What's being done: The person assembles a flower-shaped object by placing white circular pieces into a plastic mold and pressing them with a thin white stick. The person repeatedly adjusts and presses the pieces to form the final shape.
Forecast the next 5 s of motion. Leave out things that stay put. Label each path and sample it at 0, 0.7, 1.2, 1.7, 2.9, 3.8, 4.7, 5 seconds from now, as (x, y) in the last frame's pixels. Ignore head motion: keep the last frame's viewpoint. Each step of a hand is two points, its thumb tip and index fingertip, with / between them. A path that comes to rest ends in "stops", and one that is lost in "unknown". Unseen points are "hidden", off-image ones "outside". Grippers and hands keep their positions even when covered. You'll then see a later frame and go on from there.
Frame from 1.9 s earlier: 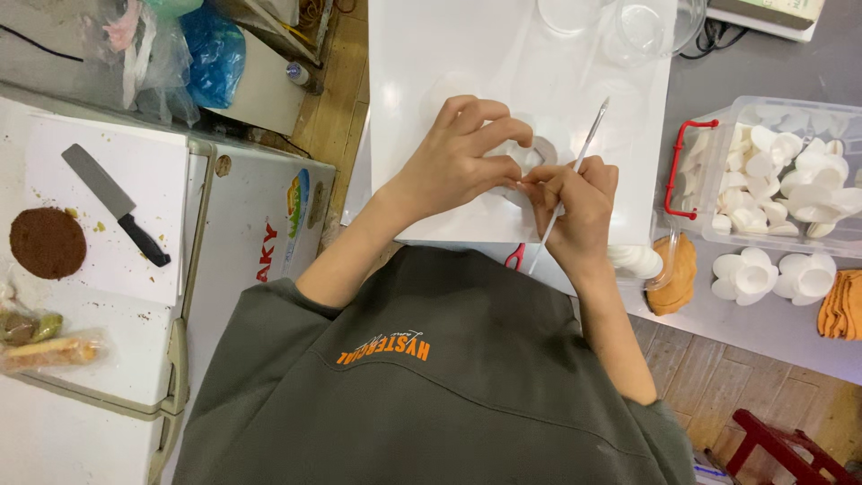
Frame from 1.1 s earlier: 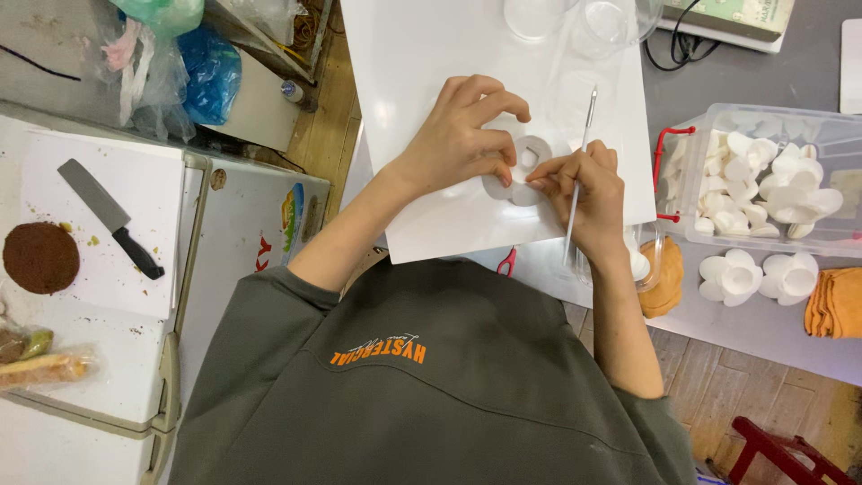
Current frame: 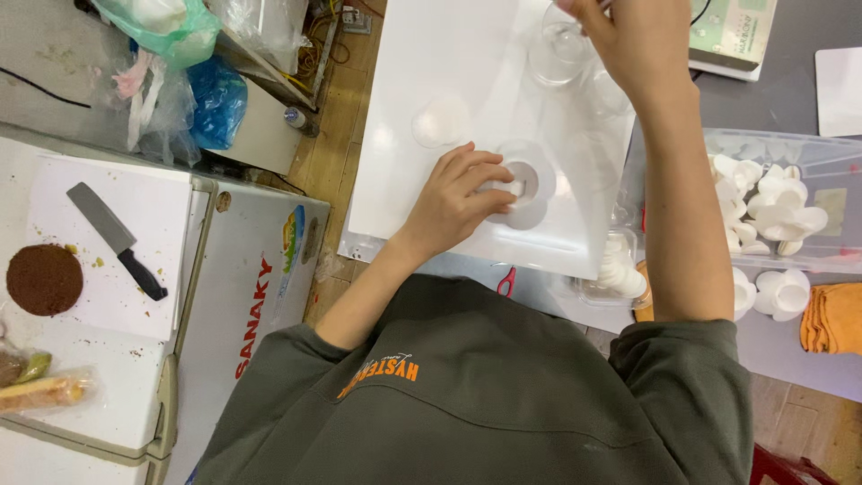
thin white brush: (606, 5) (614, 255) (589, 267) (579, 274) (605, 251) (628, 251) (563, 190) (564, 187)
thin white disc: hidden hidden hidden hidden hidden (424, 134) (511, 192) (511, 190)
left hand: (510, 212)/(501, 201) (515, 220)/(501, 184) (522, 217)/(503, 187) (525, 210)/(505, 183) (516, 208)/(499, 199) (427, 139)/(409, 128) (502, 186)/(487, 186) (501, 186)/(483, 186)
right hand: (572, 4)/(576, 15) (575, 223)/(592, 227) (554, 246)/(569, 250) (549, 244)/(568, 253) (570, 224)/(583, 229) (614, 223)/(622, 221) (515, 189)/(546, 189) (513, 188)/(545, 186)

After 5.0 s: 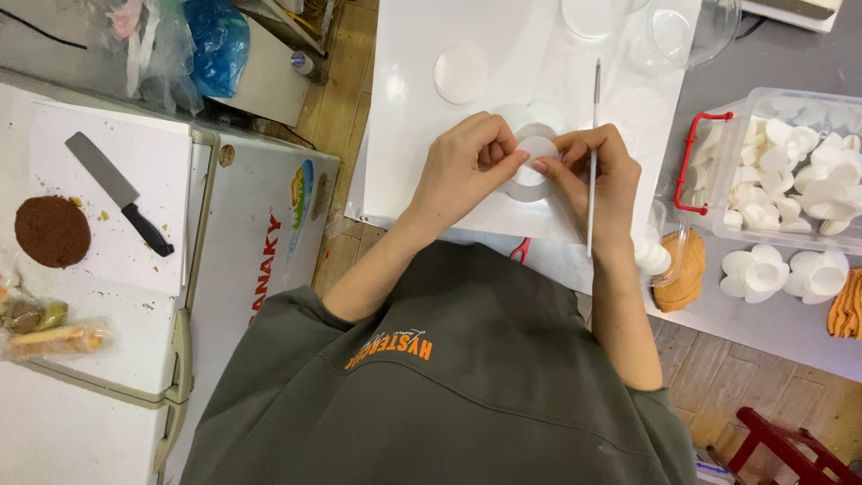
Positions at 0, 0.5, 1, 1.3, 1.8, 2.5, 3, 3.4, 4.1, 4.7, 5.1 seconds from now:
thin white brush: (594, 159) (576, 186) (599, 179) (588, 176) (716, 56) outside (639, 226) (599, 246) (641, 217) (639, 223) (655, 215)
left hand: (524, 156)/(505, 155) (527, 177)/(520, 164) (521, 179)/(513, 168) (519, 163)/(511, 165) (525, 184)/(515, 176) (528, 203)/(500, 177) (534, 205)/(507, 169) (536, 204)/(511, 167) (538, 187)/(522, 169) (535, 190)/(522, 164) (470, 70)/(459, 16)
right hand: (536, 158)/(573, 157) (537, 180)/(559, 191) (544, 178)/(577, 180) (557, 177)/(577, 184) (727, 12)/(687, 37) outside (601, 190)/(610, 182) (570, 216)/(563, 205) (602, 192)/(592, 183) (600, 203)/(590, 199) (621, 186)/(622, 176)

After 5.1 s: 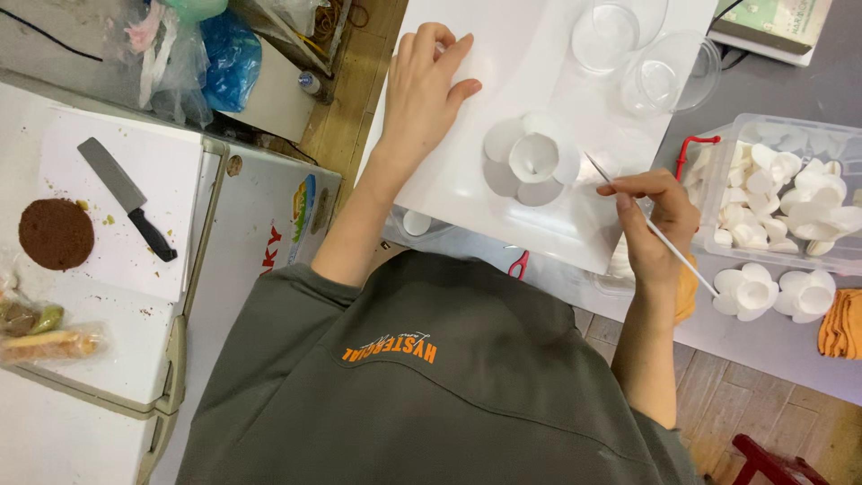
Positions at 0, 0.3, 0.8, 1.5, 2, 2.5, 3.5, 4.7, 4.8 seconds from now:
thin white brush: (652, 225) (652, 226) (615, 193) (597, 184) (586, 192) (582, 207) (645, 140) (642, 224) (626, 232)
thin white disc: hidden (471, 78) (531, 155) (532, 173) (529, 167) (534, 187) hidden hidden hidden
left hand: (479, 89)/(470, 41) (479, 94)/(472, 54) (529, 143)/(512, 127) (536, 178)/(518, 149) (533, 177)/(517, 154) (530, 193)/(517, 182) (528, 190)/(512, 180) (531, 186)/(531, 135) (532, 185)/(530, 137)
right hand: (619, 198)/(620, 188) (621, 194)/(621, 184) (558, 180)/(590, 165) (550, 162)/(582, 160) (544, 173)/(568, 176) (556, 190)/(565, 196) (617, 129)/(601, 119) (604, 199)/(592, 192) (596, 207)/(583, 196)

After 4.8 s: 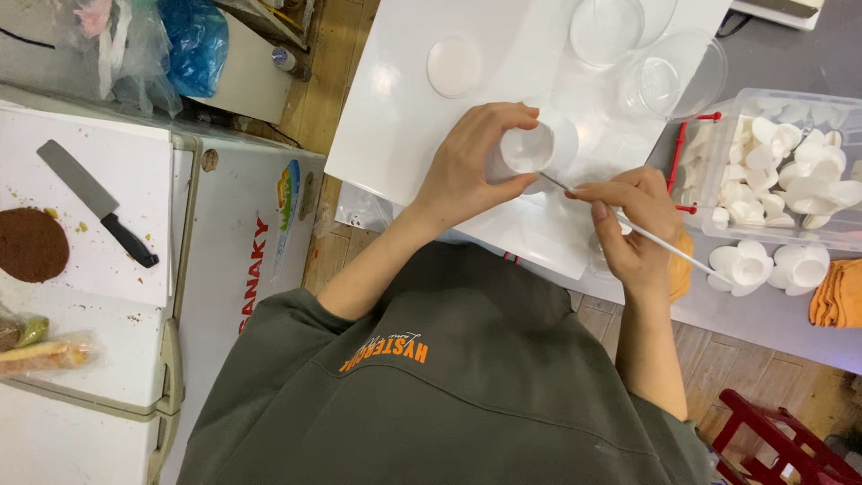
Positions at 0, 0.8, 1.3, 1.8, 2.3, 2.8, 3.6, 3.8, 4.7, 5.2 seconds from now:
thin white brush: (633, 226) (652, 202) (665, 196) (657, 218) (653, 229) (666, 177) (613, 173) (618, 181) (598, 194) (593, 172)
white flower-shaped mold: (528, 150) (536, 147) (539, 148) (542, 143) (542, 143) (546, 142) (551, 151) stops
thin white disc: hidden hidden hidden hidden (460, 85) (603, 148) (552, 158) (554, 164) (547, 175) (544, 165)
left hand: (532, 177)/(530, 126) (538, 183)/(534, 130) (534, 184)/(536, 133) (488, 110)/(468, 45) (460, 78)/(449, 61) (570, 178)/(564, 102) (549, 167)/(576, 100) (546, 168)/(572, 113) (546, 181)/(526, 171) (531, 164)/(520, 164)
right hand: (602, 199)/(587, 187) (615, 178)/(600, 172) (627, 171)/(611, 172) (641, 196)/(623, 174) (640, 206)/(624, 189) (601, 149)/(645, 160) (565, 152)/(598, 157) (562, 166)/(597, 173) (562, 173)/(585, 186) (564, 171)/(589, 175)

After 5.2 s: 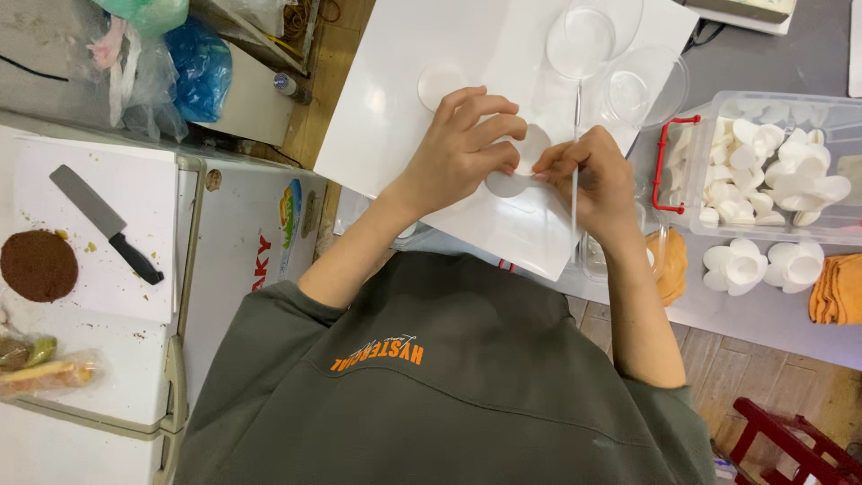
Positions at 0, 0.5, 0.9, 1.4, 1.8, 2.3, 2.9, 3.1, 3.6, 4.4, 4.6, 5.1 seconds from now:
thin white brush: (575, 168) (603, 167) (583, 172) (677, 258) (612, 256) (597, 247) (603, 260) (606, 258) (613, 234) (578, 169) (591, 173) (554, 192)
white flower-shaped mold: (529, 152) (533, 145) (537, 145) (547, 144) (540, 145) (541, 162) (534, 169) (532, 146) (494, 134) (530, 169) (540, 168) (524, 193)
left hand: (514, 164)/(502, 164) (519, 156)/(504, 149) (530, 168)/(520, 163) (559, 163)/(554, 106) (544, 164)/(564, 98) (565, 166)/(566, 99) (563, 195)/(576, 131) (534, 156)/(545, 109) (403, 86)/(516, 66) (484, 111)/(558, 131) (533, 159)/(548, 132) (525, 156)/(542, 126)
right hand: (548, 170)/(570, 172) (567, 169)/(584, 167) (554, 167)/(573, 173) (668, 237)/(637, 214) (611, 220)/(580, 215) (594, 210)/(569, 203) (607, 212)/(585, 205) (614, 210)/(593, 204) (600, 197)/(597, 192) (559, 158)/(555, 148) (568, 162)/(565, 151) (543, 179)/(531, 170)

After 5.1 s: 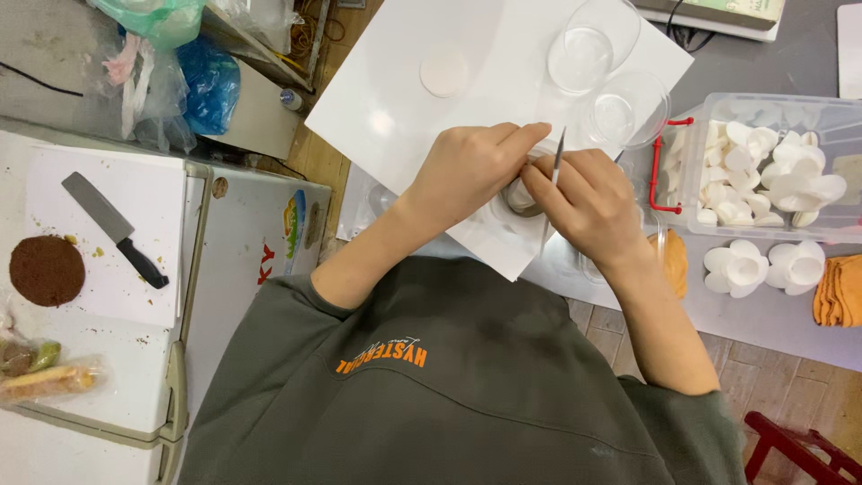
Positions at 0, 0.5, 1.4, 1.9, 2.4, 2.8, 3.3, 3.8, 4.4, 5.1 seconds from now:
thin white brush: (554, 189) (509, 206) (657, 221) (661, 240) (649, 238) (645, 239) (627, 238) (595, 262) (593, 250) (606, 282)
white flower-shaped mold: (525, 191) (495, 220) (584, 169) (598, 207) (594, 211) (583, 205) (575, 221) (546, 257) (541, 269) hidden
left hand: (525, 155)/(542, 125) (507, 174)/(530, 151) (581, 224)/(594, 108) (593, 208)/(629, 154) (578, 209)/(614, 154) (536, 203)/(600, 136) (550, 194)/(610, 153) (550, 210)/(590, 178) (569, 220)/(596, 195) (589, 229)/(596, 213)
right hand: (543, 177)/(531, 166) (507, 199)/(501, 199) (613, 172)/(630, 169) (616, 199)/(631, 187) (620, 210)/(627, 186) (620, 197)/(621, 189) (602, 206)/(601, 197) (585, 221)/(577, 218) (598, 236)/(588, 241) (591, 260)/(604, 276)

